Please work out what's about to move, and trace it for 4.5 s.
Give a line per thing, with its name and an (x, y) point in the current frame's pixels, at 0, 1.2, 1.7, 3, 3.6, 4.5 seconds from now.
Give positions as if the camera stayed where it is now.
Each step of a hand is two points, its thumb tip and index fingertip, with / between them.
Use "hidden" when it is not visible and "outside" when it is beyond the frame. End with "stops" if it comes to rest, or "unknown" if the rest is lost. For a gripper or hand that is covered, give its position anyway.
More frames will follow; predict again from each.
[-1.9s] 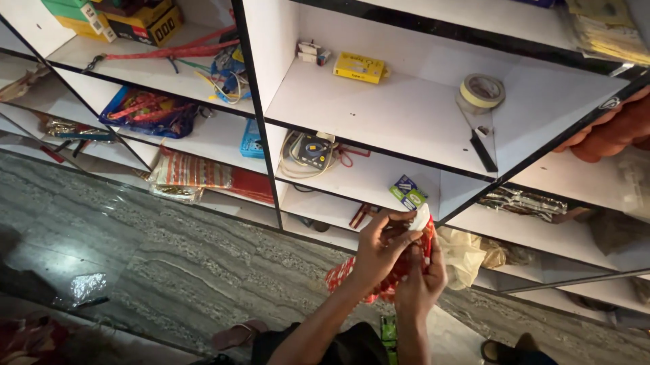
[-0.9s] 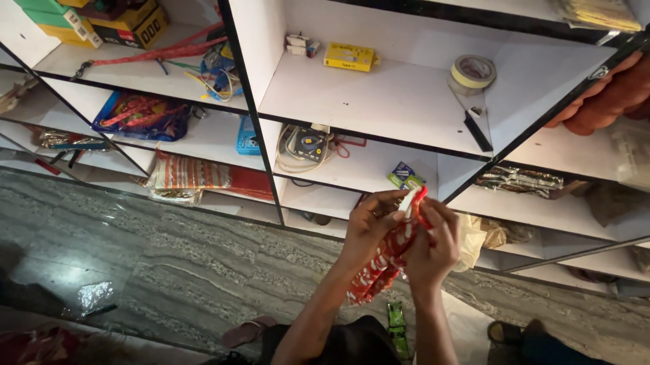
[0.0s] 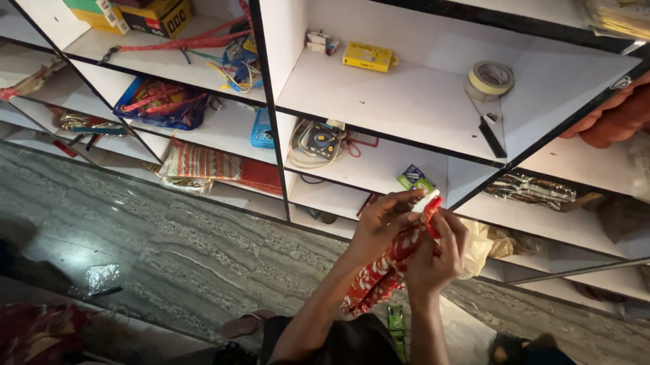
red and white patterned cloth: (390, 268) (397, 264) (397, 263) (394, 269) (402, 262) (406, 265)
small white stapler: (425, 202) (432, 201) (428, 202) (426, 203) (432, 207) (432, 214)
left hand: (414, 215)/(420, 192) (419, 218)/(426, 195) (420, 217)/(422, 196) (417, 215)/(420, 195) (420, 217)/(426, 198) (429, 233)/(430, 201)
right hand: (438, 231)/(435, 213) (437, 242)/(437, 220) (435, 240)/(438, 221) (429, 241)/(427, 229) (443, 241)/(445, 219) (450, 240)/(445, 227)

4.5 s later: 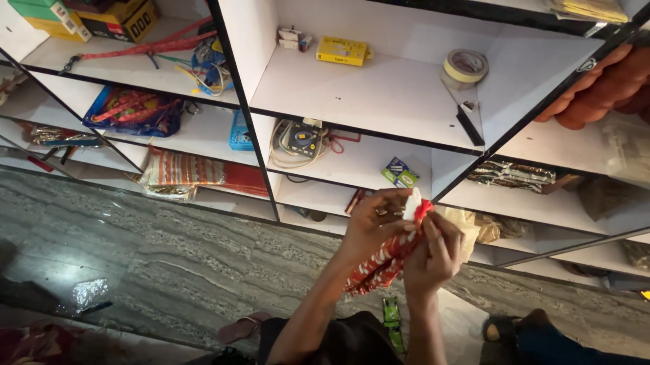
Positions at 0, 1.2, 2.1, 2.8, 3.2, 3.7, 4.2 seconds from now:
red and white patterned cloth: (389, 259) (379, 260) (377, 261) (384, 267) (390, 273) (402, 261) (394, 264)
small white stapler: (411, 205) (402, 201) (400, 194) (408, 203) (414, 221) stops
left hand: (410, 224)/(409, 192) (401, 221)/(394, 193) (395, 207)/(397, 183) (409, 221)/(405, 189) (417, 239)/(426, 208) (416, 235)/(427, 203) (413, 229)/(423, 201)
right hand: (431, 229)/(425, 218) (420, 224)/(414, 220) (414, 233)/(410, 221) (425, 237)/(424, 220) (435, 234)/(433, 219) (445, 237)/(442, 221) (442, 242)/(438, 217)

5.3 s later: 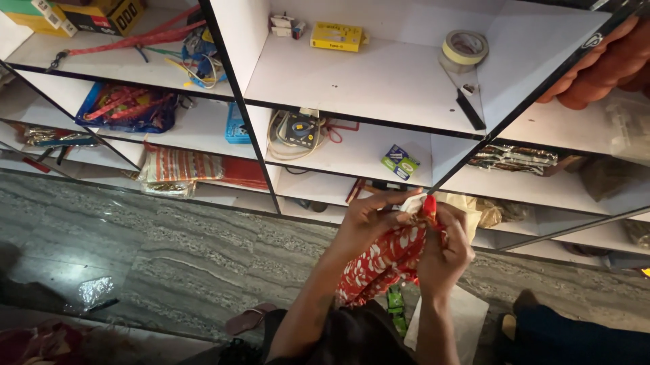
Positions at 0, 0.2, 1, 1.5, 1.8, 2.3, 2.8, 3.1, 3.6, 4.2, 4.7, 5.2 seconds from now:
red and white patterned cloth: (386, 259) (383, 260) (377, 255) (381, 263) (378, 272) (389, 260) (389, 283) (392, 273) (415, 259) (412, 264) (386, 267) (389, 250)
small white stapler: (412, 204) (406, 195) (400, 196) (404, 207) (401, 211) (406, 215) (396, 207) (407, 213) (424, 213) (420, 202) (391, 197) (406, 197)
left hand: (407, 217)/(413, 190) (402, 210)/(405, 184) (398, 213)/(401, 179) (404, 229)/(402, 192) (401, 231)/(398, 194) (406, 234)/(403, 201) (398, 227)/(396, 189) (415, 229)/(412, 199) (420, 229)/(425, 200) (425, 219)/(423, 187) (405, 205)/(399, 193) (390, 195)/(412, 186)
right hand: (435, 223)/(432, 205) (426, 229)/(418, 219) (418, 241)/(412, 217) (416, 235)/(412, 223) (412, 244)/(408, 231) (419, 247)/(417, 239) (435, 260)/(424, 250) (425, 252)/(419, 241) (468, 228)/(461, 220) (452, 247)/(440, 225) (422, 245)/(412, 225) (418, 240)/(406, 219)

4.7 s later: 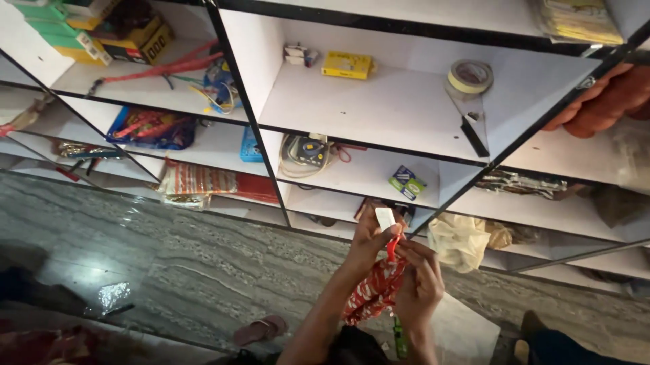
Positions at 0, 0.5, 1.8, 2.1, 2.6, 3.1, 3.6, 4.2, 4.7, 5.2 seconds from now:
red and white patterned cloth: (377, 287) (381, 270) (395, 281) (390, 274) (387, 272) (379, 267) (378, 275) (376, 274) (368, 281) (375, 273)
small white stapler: (385, 219) (397, 221) (419, 231) (418, 219) (409, 220) (403, 211) (403, 225) (398, 217) stops
left hand: (398, 227)/(392, 216) (382, 219)/(404, 210) (416, 238)/(422, 221) (407, 226)/(415, 210) (400, 226)/(406, 210) (390, 221)/(398, 206) (396, 230)/(404, 216) (386, 224)/(394, 209) stops
right hand: (412, 266)/(402, 247) (409, 262)/(398, 241) (442, 243)/(436, 223) (433, 238)/(424, 227) (423, 227)/(423, 216) (416, 244)/(405, 229) (428, 239)/(419, 219) (415, 248)/(407, 234) (404, 253)/(395, 239) (409, 242)/(401, 236)

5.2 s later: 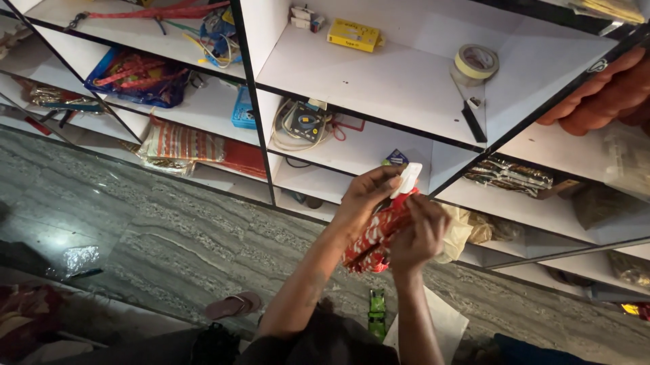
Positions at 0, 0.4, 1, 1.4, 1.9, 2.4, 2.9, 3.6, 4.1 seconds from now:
red and white patterned cloth: (377, 235) (383, 232) (379, 241) (381, 235) (374, 239) (379, 230) (379, 235) (386, 233) (373, 248)
small white stapler: (407, 178) (417, 181) (419, 182) (418, 182) (414, 180) (415, 179) (414, 184) (412, 191) (412, 178)
left hand: (395, 182)/(405, 171) (404, 189)/(413, 176) (403, 193)/(416, 179) (402, 192)/(413, 180) (401, 186)/(412, 175) (401, 187)/(411, 175) (404, 197)/(414, 184) (407, 197)/(414, 184) (401, 186)/(407, 170)
right hand: (415, 207)/(408, 200) (424, 210)/(411, 198) (423, 207)/(411, 196) (424, 213)/(412, 202) (417, 214)/(408, 202) (418, 208)/(407, 194) (431, 203)/(423, 187) (436, 203)/(429, 191) (403, 216)/(402, 204)

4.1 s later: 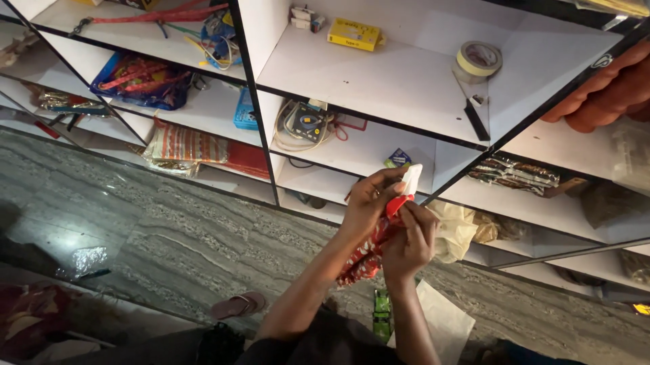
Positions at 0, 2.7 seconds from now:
red and white patterned cloth: (372, 250) (358, 178)
left hand: (400, 187)/(406, 171) (330, 16)/(333, 7)
right hand: (402, 218)/(401, 206) (385, 174)/(382, 164)

